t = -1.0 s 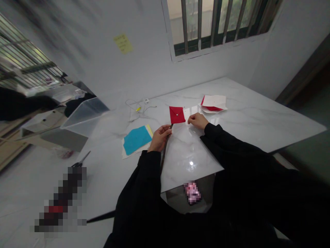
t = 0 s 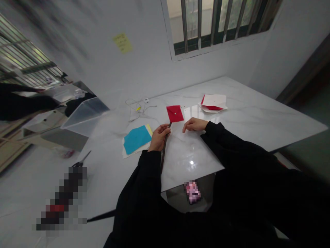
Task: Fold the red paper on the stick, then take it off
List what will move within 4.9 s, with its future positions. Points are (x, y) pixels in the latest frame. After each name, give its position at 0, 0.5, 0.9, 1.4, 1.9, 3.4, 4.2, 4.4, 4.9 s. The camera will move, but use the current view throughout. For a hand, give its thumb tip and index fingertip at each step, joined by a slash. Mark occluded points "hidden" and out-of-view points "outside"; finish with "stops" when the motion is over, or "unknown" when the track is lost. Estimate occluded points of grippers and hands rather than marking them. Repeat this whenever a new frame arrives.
red paper: (175, 114) (175, 114) (175, 114) (175, 114) (175, 114) (175, 114) (170, 111) (169, 113) (162, 118)
brown stick: (164, 149) (164, 149) (164, 149) (164, 149) (164, 149) (164, 149) (166, 148) (169, 150) (171, 154)
left hand: (171, 129)/(169, 126) (171, 129)/(169, 126) (171, 129)/(169, 126) (172, 129)/(169, 126) (172, 129)/(169, 126) (171, 129)/(169, 126) (170, 126)/(168, 122) (164, 122)/(164, 122) (162, 119)/(161, 121)
right hand: (186, 128)/(183, 131) (187, 129)/(181, 124) (189, 120)/(186, 116) (185, 133)/(185, 134) (184, 134)/(185, 134) (184, 129)/(183, 130) (165, 136)/(171, 141) (164, 139)/(171, 143) (165, 147)/(171, 148)

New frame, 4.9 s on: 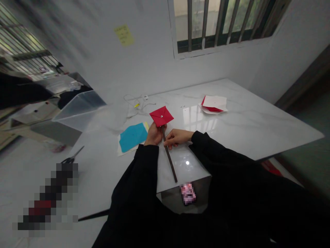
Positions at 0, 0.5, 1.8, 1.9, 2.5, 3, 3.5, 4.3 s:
red paper: (161, 116) (161, 118) (165, 119) (167, 118) (169, 120) (170, 121) (172, 122) (175, 118)
brown stick: (168, 154) (167, 155) (159, 157) (161, 158) (168, 159) (169, 159) (167, 165) (166, 164)
left hand: (161, 117)/(159, 119) (162, 119)/(161, 117) (166, 122)/(163, 122) (166, 121)/(163, 122) (166, 118)/(162, 122) (167, 122)/(163, 124) (170, 128)/(166, 126) (167, 122)/(164, 123)
right hand: (162, 147)/(168, 148) (166, 119)/(167, 126) (171, 120)/(173, 123) (172, 119)/(175, 122) (176, 120)/(176, 122) (175, 117)/(173, 116) (179, 117)/(177, 116) (184, 110)/(183, 110)

